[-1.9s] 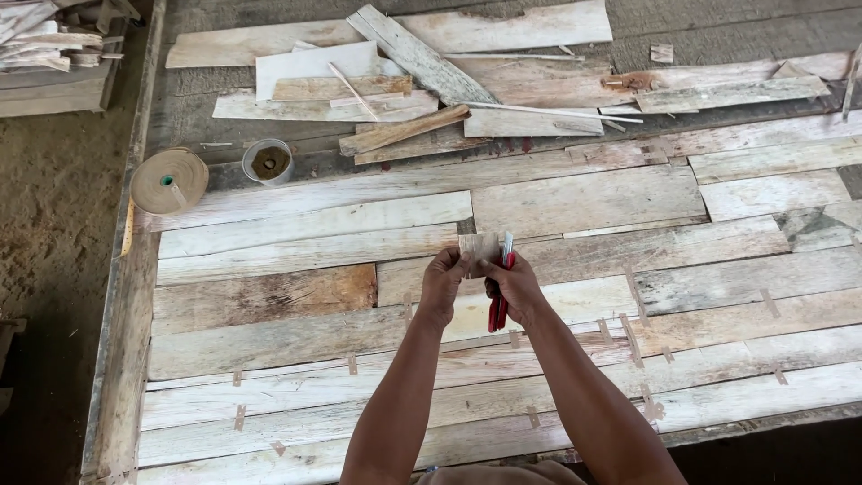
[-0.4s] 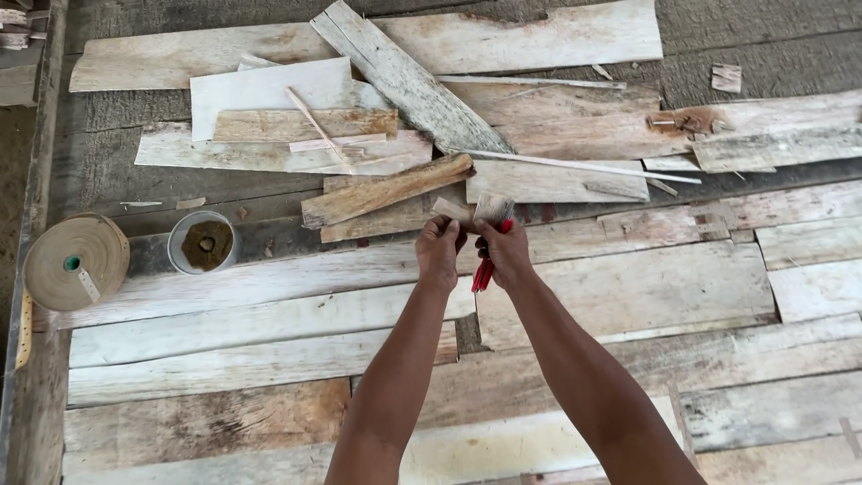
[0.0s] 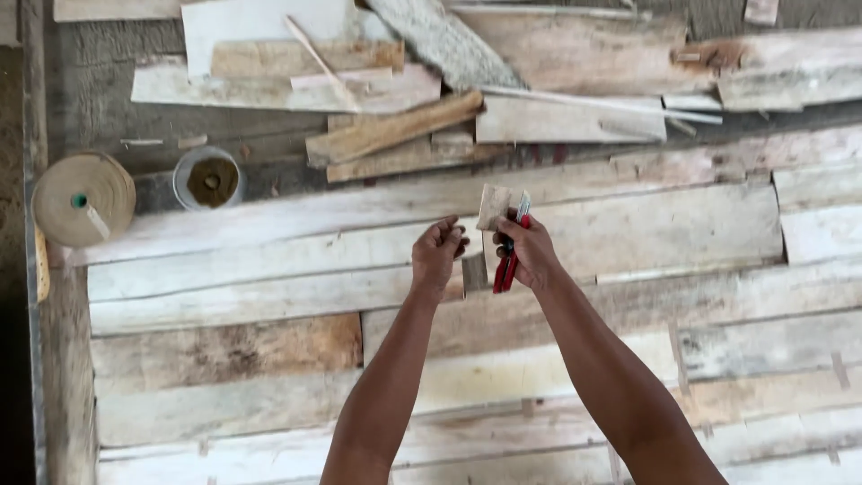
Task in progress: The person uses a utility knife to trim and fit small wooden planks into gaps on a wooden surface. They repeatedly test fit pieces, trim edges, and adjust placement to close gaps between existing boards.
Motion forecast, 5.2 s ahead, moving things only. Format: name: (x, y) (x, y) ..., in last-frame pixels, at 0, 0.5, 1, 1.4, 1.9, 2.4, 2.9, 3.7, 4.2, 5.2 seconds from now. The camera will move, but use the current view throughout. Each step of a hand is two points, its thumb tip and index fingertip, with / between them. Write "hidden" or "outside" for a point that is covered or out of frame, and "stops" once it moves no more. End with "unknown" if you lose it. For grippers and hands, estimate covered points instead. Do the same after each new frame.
red utility knife: (510, 248) (511, 330) (512, 297) (510, 297) (513, 295) (511, 293) (511, 292) (506, 320) (493, 301) (492, 308)
small square wood veneer patch: (494, 207) (478, 302) (474, 270) stops
left hand: (457, 232)/(455, 219) (461, 316)/(459, 309) (466, 293)/(461, 279) (469, 298)/(462, 281) (472, 300)/(465, 289) (471, 299)/(465, 292) (471, 290)/(470, 269) (469, 292)/(473, 259) (472, 290)/(477, 259) (465, 288)/(478, 257)
right hand: (496, 220)/(500, 216) (488, 315)/(492, 308) (485, 281)/(494, 278) (486, 277)/(499, 278) (488, 280)/(502, 280) (486, 279)/(502, 279) (484, 280)/(499, 281) (497, 294)/(496, 303) (483, 276)/(489, 284) (481, 279)/(490, 277)

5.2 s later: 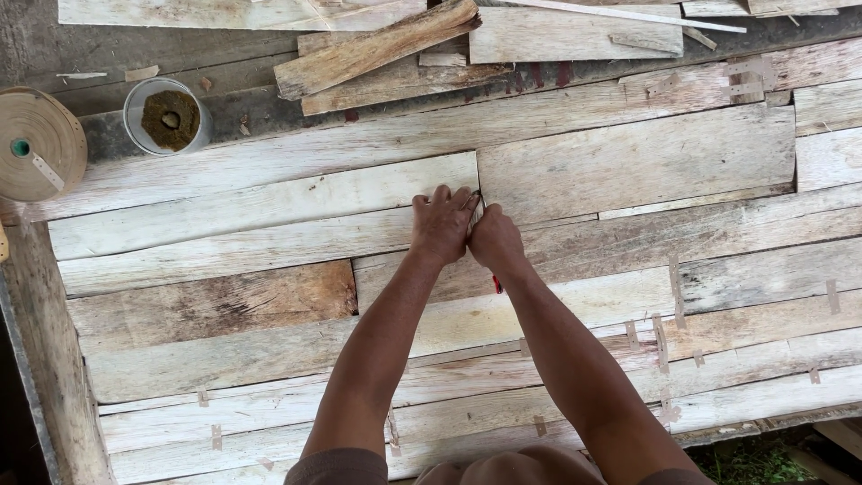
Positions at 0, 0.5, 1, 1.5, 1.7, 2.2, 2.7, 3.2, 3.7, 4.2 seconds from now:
red utility knife: (490, 256) (494, 270) (498, 282) (508, 278) (508, 246) stops
thin wood sliver: hidden hidden hidden hidden (494, 218) (494, 216) (519, 202) (547, 187) stops
left hand: (462, 236)/(474, 203) (466, 239)/(474, 203) (469, 241)/(473, 204) (479, 232)/(475, 200) (478, 207)/(474, 203) (482, 202)/(480, 198) (425, 175)/(413, 146) (471, 235)/(468, 194) (467, 240)/(465, 194) (467, 239)/(461, 196)
right hand: (479, 226)/(487, 224) (474, 238)/(486, 239) (485, 260)/(486, 260) (496, 263)/(496, 263) (491, 237)/(499, 238) (483, 237)/(493, 233) (483, 235)/(493, 233) (487, 239)/(495, 234) stops

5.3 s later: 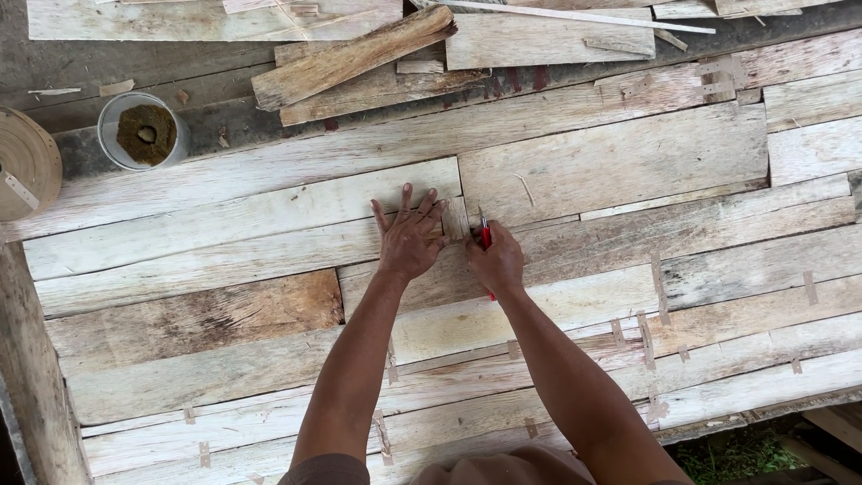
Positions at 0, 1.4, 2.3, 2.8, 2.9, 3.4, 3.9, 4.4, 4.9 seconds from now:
red utility knife: (486, 248) (515, 240) (499, 260) (497, 258) (497, 259) (498, 258) (489, 221) (492, 214) (510, 188)
left hand: (448, 240)/(447, 202) (449, 229)/(445, 205) (460, 240)/(452, 205) (458, 235)/(453, 202) (452, 229)/(452, 201) (455, 231)/(452, 205) (447, 231)/(451, 202) (450, 233)/(454, 202) (462, 226)/(454, 197)
right hand: (465, 243)/(475, 238) (489, 240)/(491, 233) (479, 254)/(468, 230) (480, 258)/(469, 230) (480, 256)/(468, 232) (476, 254)/(465, 233) (473, 217)/(461, 197) (468, 213)/(464, 201) (470, 190)/(472, 189)

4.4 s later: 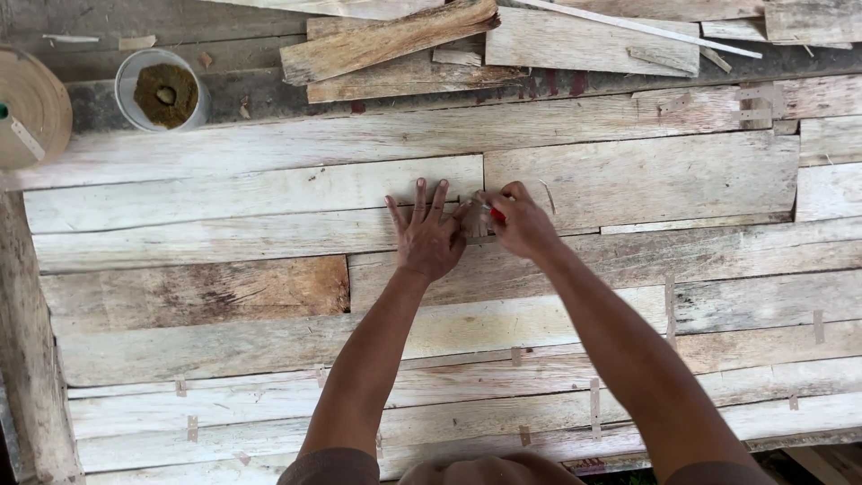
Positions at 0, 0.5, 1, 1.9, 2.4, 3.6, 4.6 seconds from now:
red utility knife: (509, 220) (532, 195) (530, 193) (528, 189) (527, 190) (543, 182) (545, 189)
right hand: (485, 216)/(482, 202) (490, 193)/(491, 191) (486, 195)/(489, 193) (484, 191)/(481, 184) (482, 193)/(479, 188) (494, 178)/(502, 174) (495, 183)/(500, 181)

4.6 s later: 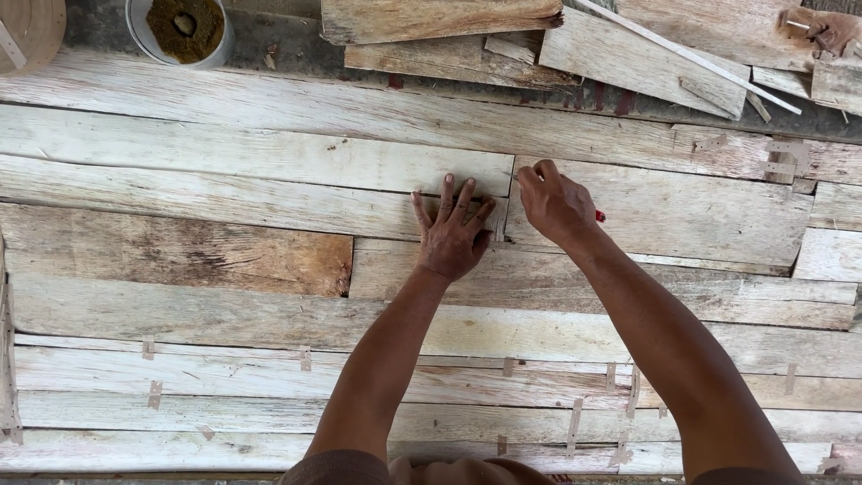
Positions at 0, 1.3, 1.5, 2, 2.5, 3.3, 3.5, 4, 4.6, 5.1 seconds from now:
red utility knife: (568, 205) (554, 204) (555, 204) (576, 203) (557, 201) (553, 203) (552, 207) (565, 201) (581, 199) (503, 265)
left hand: (489, 232)/(495, 201) (489, 229)/(495, 195) (489, 228)/(493, 195) (489, 228)/(494, 198) (489, 229)/(495, 197) (490, 230)/(495, 199) (490, 228)/(495, 195) (490, 228)/(494, 197) (488, 229)/(493, 198) (464, 212)/(477, 192)
right hand: (518, 189)/(524, 188) (504, 199)/(502, 192) (509, 200)/(504, 194) (527, 203)/(529, 200) (506, 199)/(508, 195) (507, 199)/(505, 191) (505, 201)/(503, 192) (517, 198)/(515, 195) (532, 198)/(531, 197) (492, 242)/(495, 248)

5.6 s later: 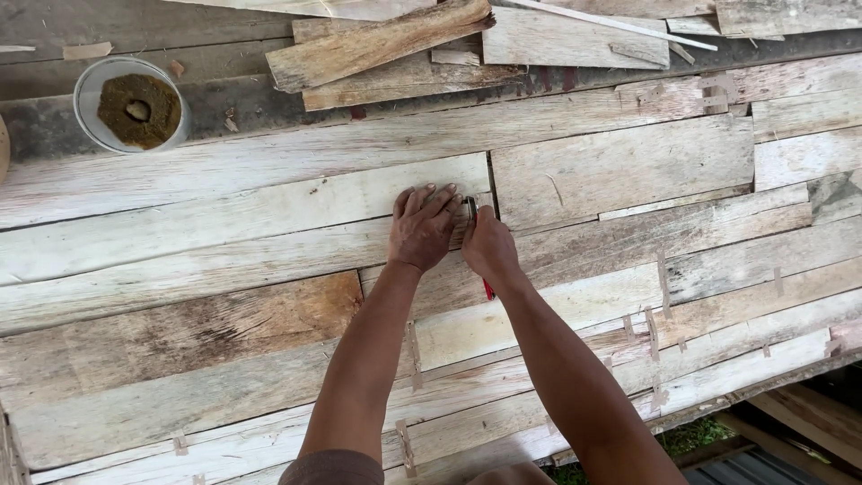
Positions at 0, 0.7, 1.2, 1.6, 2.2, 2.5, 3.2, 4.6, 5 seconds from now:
red utility knife: (482, 252) (481, 250) (482, 255) (482, 252) (482, 253) (482, 254) (484, 250) (500, 207) (503, 202)
right hand: (475, 221)/(478, 225) (469, 228)/(475, 218) (468, 235)/(472, 224) (469, 230)/(474, 221) (469, 230)/(476, 216) (470, 238)/(480, 222) (470, 228)/(475, 220) (482, 224)/(490, 187) (488, 224)/(500, 195)

